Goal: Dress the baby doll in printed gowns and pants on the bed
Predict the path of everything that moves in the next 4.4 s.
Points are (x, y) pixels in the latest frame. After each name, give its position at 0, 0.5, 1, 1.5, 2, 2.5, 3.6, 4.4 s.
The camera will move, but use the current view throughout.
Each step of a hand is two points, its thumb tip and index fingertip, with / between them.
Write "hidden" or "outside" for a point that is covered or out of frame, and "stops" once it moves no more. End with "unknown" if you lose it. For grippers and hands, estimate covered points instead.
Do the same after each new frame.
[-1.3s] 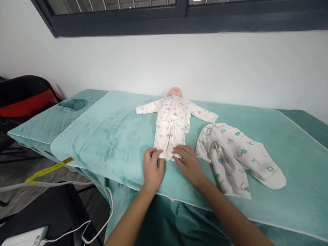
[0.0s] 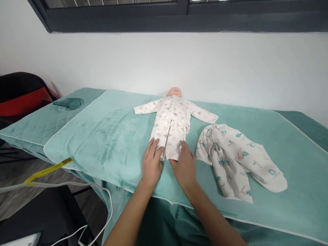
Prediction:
left hand: (156, 156)/(164, 149) (155, 160)/(161, 147) (164, 105)/(169, 101) (169, 98)/(176, 94) (168, 100)/(175, 96) (168, 105)/(174, 100) (167, 111)/(175, 108) (167, 111)/(175, 108)
right hand: (173, 156)/(180, 142) (186, 162)/(179, 146) (179, 103)/(179, 101) (174, 97)/(176, 99) (179, 96)/(180, 100) (174, 102)/(175, 105) (173, 111)/(174, 112) (176, 109)/(176, 110)

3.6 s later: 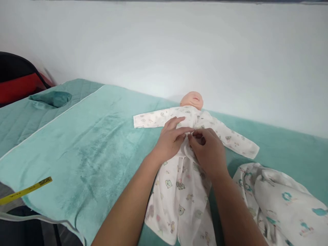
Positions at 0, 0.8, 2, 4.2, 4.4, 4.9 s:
baby gown with pastel bear print: (189, 130) (190, 131) (192, 130) (216, 142) (214, 133) (215, 131)
left hand: (182, 135)/(194, 132) (181, 135)/(195, 132) (189, 138)/(188, 137) (144, 123)/(148, 115) (168, 117)/(168, 111) (162, 111)/(164, 112)
right hand: (191, 137)/(192, 138) (196, 135)/(197, 135) (201, 134)/(202, 135) (236, 148)/(240, 141) (215, 150)/(214, 134) (212, 150)/(212, 133)

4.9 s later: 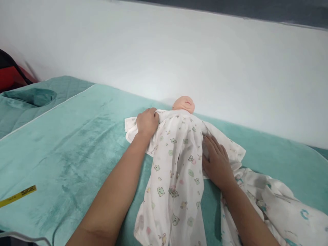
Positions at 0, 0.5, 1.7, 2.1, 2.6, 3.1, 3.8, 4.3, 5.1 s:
baby doll: (179, 138) (179, 138) (179, 138) (179, 138) (179, 138) (179, 140) (187, 141) (177, 140) (181, 140)
baby gown with pastel bear print: (206, 135) (207, 137) (207, 144) (207, 145) (207, 150) (149, 140) (153, 138) (148, 137) (210, 150)
left hand: (155, 114)/(157, 115) (149, 113)/(151, 113) (152, 114)/(152, 114) (152, 114)/(152, 114) (152, 114)/(152, 114) (149, 113)/(151, 116) (146, 119)/(146, 105) (141, 121)/(145, 117) (164, 120)/(170, 113)
right hand: (203, 154)/(203, 137) (207, 154)/(207, 138) (205, 132)/(206, 127) (206, 136)/(206, 126) (197, 123)/(191, 117) (156, 123)/(153, 121) (168, 116)/(163, 111) (179, 115)/(173, 112) (215, 132)/(212, 127)

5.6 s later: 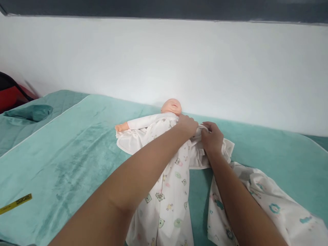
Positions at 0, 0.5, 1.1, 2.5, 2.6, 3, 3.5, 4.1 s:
baby doll: (168, 141) (158, 138) (164, 140) (166, 139) stops
baby gown with pastel bear print: (197, 149) (195, 148) (194, 158) stops
baby pants with pastel bear print: (164, 193) (164, 193) (164, 193) (158, 195) (159, 195) (159, 203) (157, 214) (156, 221)
left hand: (191, 135)/(193, 130) (182, 120)/(188, 115) (154, 120)/(155, 117) (151, 157)/(152, 141) (150, 161)/(151, 144) (142, 159)/(137, 160) (141, 181)/(133, 183) (142, 208)/(132, 207)
right hand: (205, 132)/(203, 125) (216, 131)/(218, 127) (191, 127)/(189, 124) (179, 148)/(184, 148) (179, 159)/(179, 151) (182, 160)/(188, 163) (174, 185)/(179, 184) (173, 206)/(171, 200)

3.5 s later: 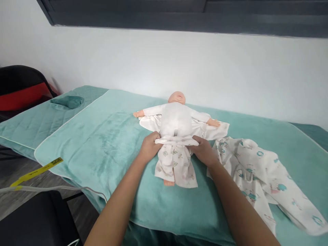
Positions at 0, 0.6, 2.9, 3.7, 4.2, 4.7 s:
baby doll: (176, 123) (176, 123) (176, 123) (178, 122) (159, 109) (132, 104)
baby pants with pastel bear print: (176, 160) (177, 164) (125, 180) (143, 158) stops
left hand: (164, 141)/(158, 143) (167, 153)/(159, 155) unknown
right hand: (187, 144)/(190, 145) (187, 153)/(185, 153) (135, 98)/(143, 90) (181, 104)/(184, 110) (162, 90)/(161, 97) unknown

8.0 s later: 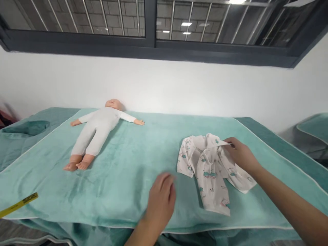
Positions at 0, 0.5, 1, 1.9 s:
baby gown with teal print: (206, 169) (202, 158) (157, 161) (162, 134)
baby pants with teal print: (235, 164) (249, 173) stops
left hand: (170, 186)/(177, 179) (184, 148)/(185, 149) (124, 123)/(126, 113) (111, 125)/(117, 122)
right hand: (225, 145)/(222, 145) (263, 142)/(259, 140) (159, 136)/(161, 137) (196, 128)/(189, 126)

